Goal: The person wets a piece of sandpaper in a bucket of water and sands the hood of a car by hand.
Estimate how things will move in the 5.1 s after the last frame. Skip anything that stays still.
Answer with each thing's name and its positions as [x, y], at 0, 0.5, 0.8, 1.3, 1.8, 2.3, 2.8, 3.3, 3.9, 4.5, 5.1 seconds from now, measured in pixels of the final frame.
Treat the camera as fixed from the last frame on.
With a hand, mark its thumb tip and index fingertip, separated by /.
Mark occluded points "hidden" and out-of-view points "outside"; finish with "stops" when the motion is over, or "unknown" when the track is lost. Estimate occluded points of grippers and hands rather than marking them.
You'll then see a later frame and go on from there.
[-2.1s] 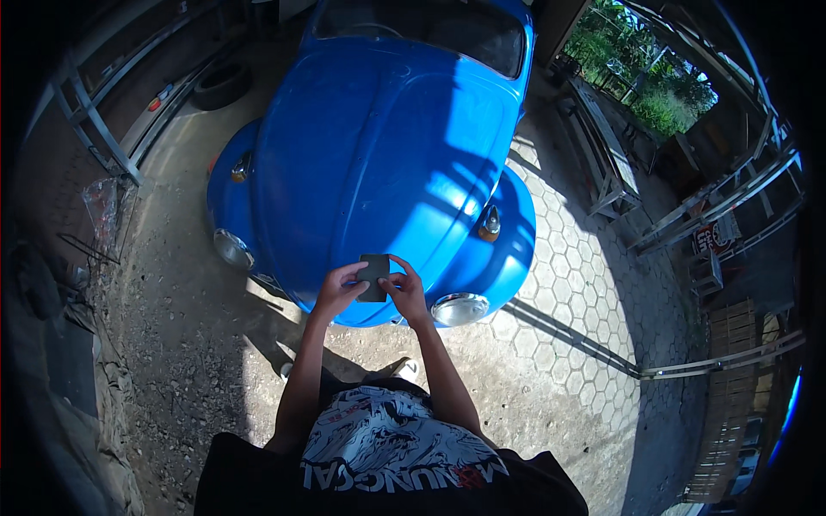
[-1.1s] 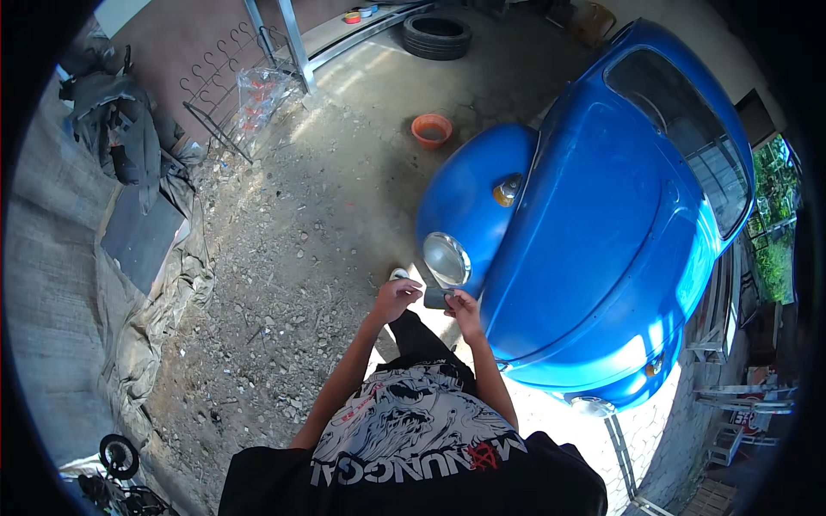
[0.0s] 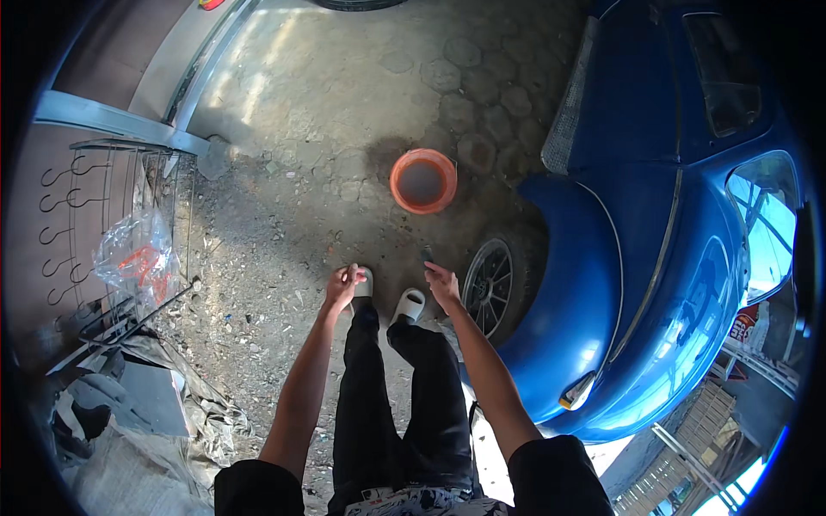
dark gray sandpaper piece: [427, 258] [430, 191] [416, 195] [422, 198] [440, 255] [471, 326] [499, 402] [562, 434] [614, 406] [643, 401] [636, 407]
left hand: [355, 266]/[362, 273] [410, 193]/[417, 184] [409, 193]/[413, 185] [420, 195]/[419, 186] [425, 266]/[422, 254] [467, 333]/[466, 303] [493, 403]/[497, 379] [517, 421]/[521, 404] [544, 423]/[546, 414] [594, 392]/[598, 371] [595, 392]/[591, 367]
right hand: [428, 275]/[427, 265] [427, 206]/[432, 209] [418, 205]/[418, 206] [432, 215]/[428, 207] [444, 276]/[456, 262] [482, 334]/[486, 328] [503, 415]/[512, 405] [566, 438]/[570, 436] [622, 404]/[630, 403] [636, 397]/[655, 382] [626, 403]/[647, 390]

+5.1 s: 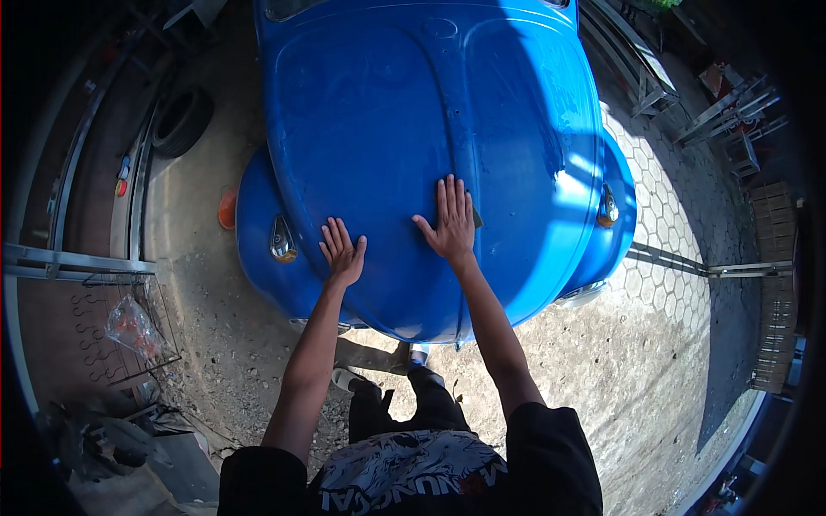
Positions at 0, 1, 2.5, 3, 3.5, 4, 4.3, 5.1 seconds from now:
dark gray sandpaper piece: [462, 214] [468, 167] [389, 251] [441, 171] [474, 220] [465, 178] [472, 204] hidden
left hand: [365, 237]/[336, 218] [372, 234]/[343, 214] [418, 269]/[395, 242] [487, 193]/[451, 159] [510, 248]/[485, 209] [508, 192]/[471, 165] [515, 216]/[476, 193] unknown
right hand: [415, 218]/[445, 183] [419, 169]/[451, 135] [437, 245]/[449, 215] [515, 208]/[531, 183] [540, 193]/[553, 172] [527, 200]/[540, 174] [521, 204]/[532, 177] [524, 207]/[533, 181]

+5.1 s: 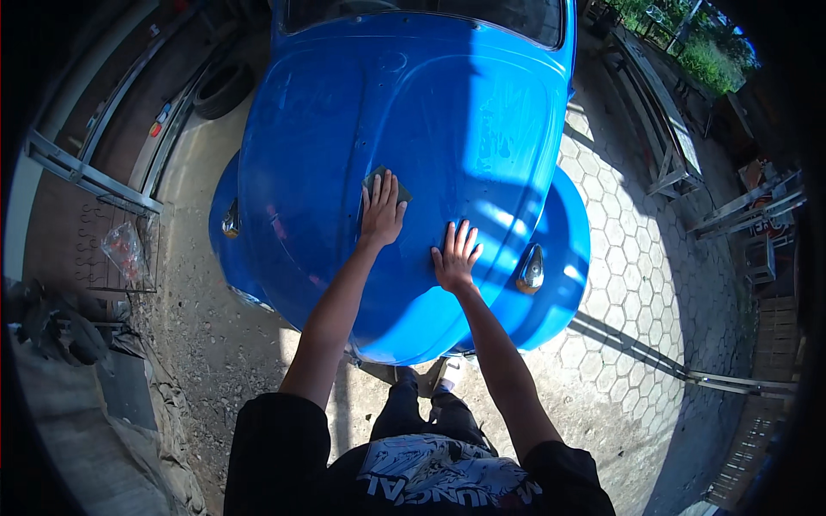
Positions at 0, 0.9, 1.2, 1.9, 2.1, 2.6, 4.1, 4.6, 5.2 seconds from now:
dark gray sandpaper piece: hidden [404, 226] [406, 243] [456, 273] [486, 205] [471, 268] [541, 216] [480, 282] [514, 233]
right hand: [435, 248]/[454, 224] [439, 244]/[457, 220] [473, 261]/[485, 241] [510, 252]/[521, 232] [509, 256]/[515, 235] [508, 258]/[512, 240] [496, 223]/[513, 216] [450, 305]/[478, 277] [484, 240]/[509, 220]

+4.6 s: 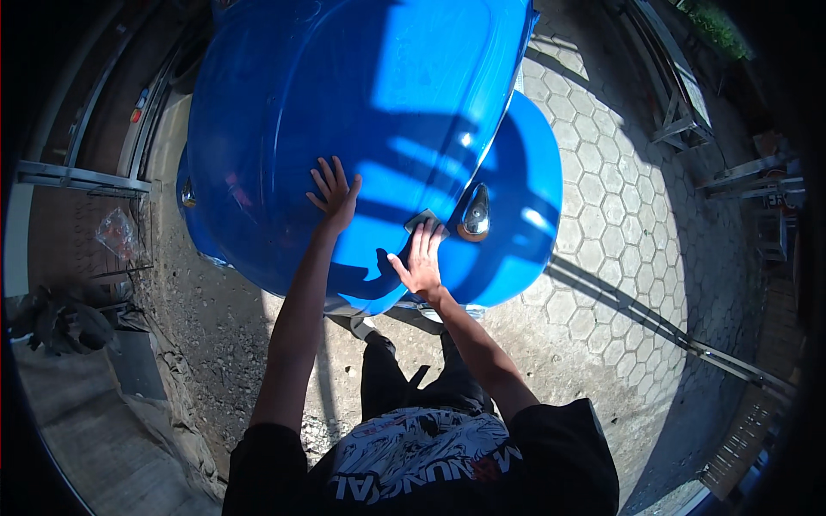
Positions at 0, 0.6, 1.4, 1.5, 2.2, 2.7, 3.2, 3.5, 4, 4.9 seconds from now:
dark gray sandpaper piece: [426, 228] [464, 171] [398, 162] [366, 204] [319, 210] [307, 178] [305, 218] [296, 177] [242, 202] [229, 186]
left hand: [364, 176]/[333, 157] [306, 216]/[289, 192] [307, 244]/[291, 206] [302, 247]/[290, 206] [304, 249]/[290, 207] [307, 253]/[287, 218] [286, 277]/[272, 255] [272, 278]/[267, 259] [239, 253]/[233, 240] [242, 204]/[236, 188]
right hand: [392, 255]/[425, 223] [429, 180]/[458, 157] [358, 176]/[397, 150] [333, 227]/[359, 194] [303, 229]/[310, 200] [286, 200]/[298, 170] [293, 248]/[297, 215] [271, 203]/[288, 170] [238, 232]/[234, 204] [244, 170]/[242, 151]

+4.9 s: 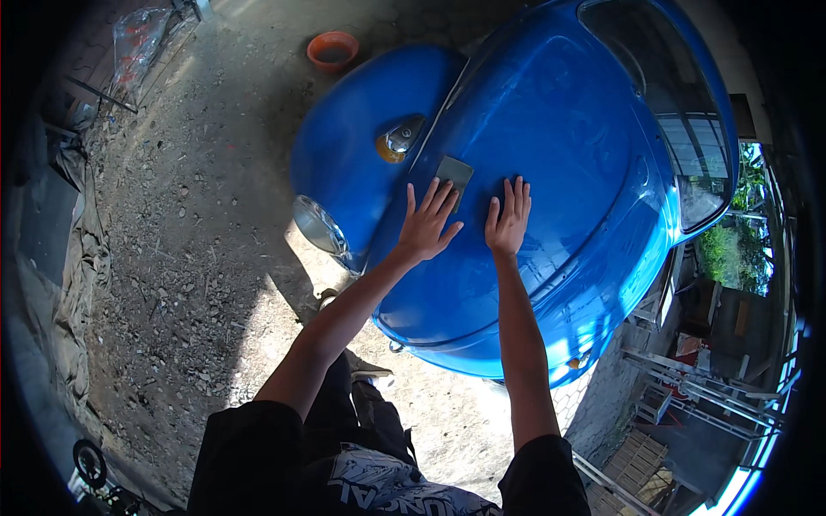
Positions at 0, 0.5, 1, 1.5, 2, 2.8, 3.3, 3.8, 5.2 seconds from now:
dark gray sandpaper piece: [450, 183] [436, 177] [443, 124] [464, 106] [394, 214] [429, 208] [396, 246] [381, 230] [481, 305]
left hand: [461, 226]/[456, 194] [454, 220]/[448, 182] [470, 175]/[448, 130] [492, 143]/[472, 104] [430, 254]/[405, 211] [451, 253]/[443, 211] [420, 279]/[408, 243] [406, 245]/[384, 221] [484, 331]/[485, 299]
right hand: [495, 198]/[509, 180] [487, 193]/[503, 175] [490, 201]/[505, 182] [493, 199]/[506, 180] [496, 200]/[509, 182] [495, 217]/[501, 200] [494, 219]/[499, 202] [497, 218]/[504, 202] [504, 372]/[506, 357]

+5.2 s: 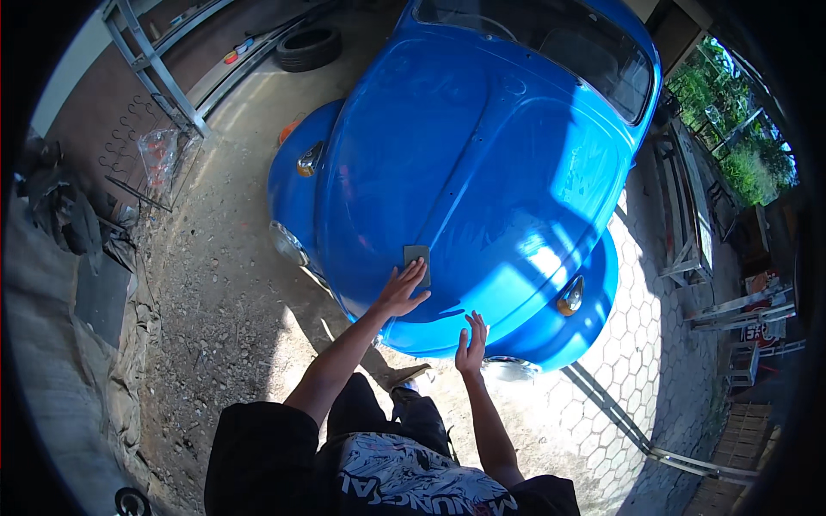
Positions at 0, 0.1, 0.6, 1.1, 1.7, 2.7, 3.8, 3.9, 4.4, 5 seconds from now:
dark gray sandpaper piece: [417, 266] [413, 263] [413, 259] [506, 285] [527, 304] [453, 253] [547, 270] [549, 271] [531, 281] [430, 276]
left hand: [429, 291]/[422, 261] [422, 294]/[421, 264] [397, 245]/[401, 223] [398, 254]/[401, 229] [439, 235]/[432, 203] [437, 233]/[435, 208] [431, 237]/[425, 212] [428, 236]/[420, 212] [454, 263]/[452, 255] [413, 285]/[411, 267]
right hand: [463, 328]/[465, 315] [454, 323]/[459, 309] [387, 284]/[402, 258] [473, 265]/[502, 274] [496, 285]/[523, 296] [415, 270]/[442, 249] [517, 278]/[540, 267] [520, 278]/[541, 269] [513, 290]/[521, 280] [436, 283]/[437, 268]

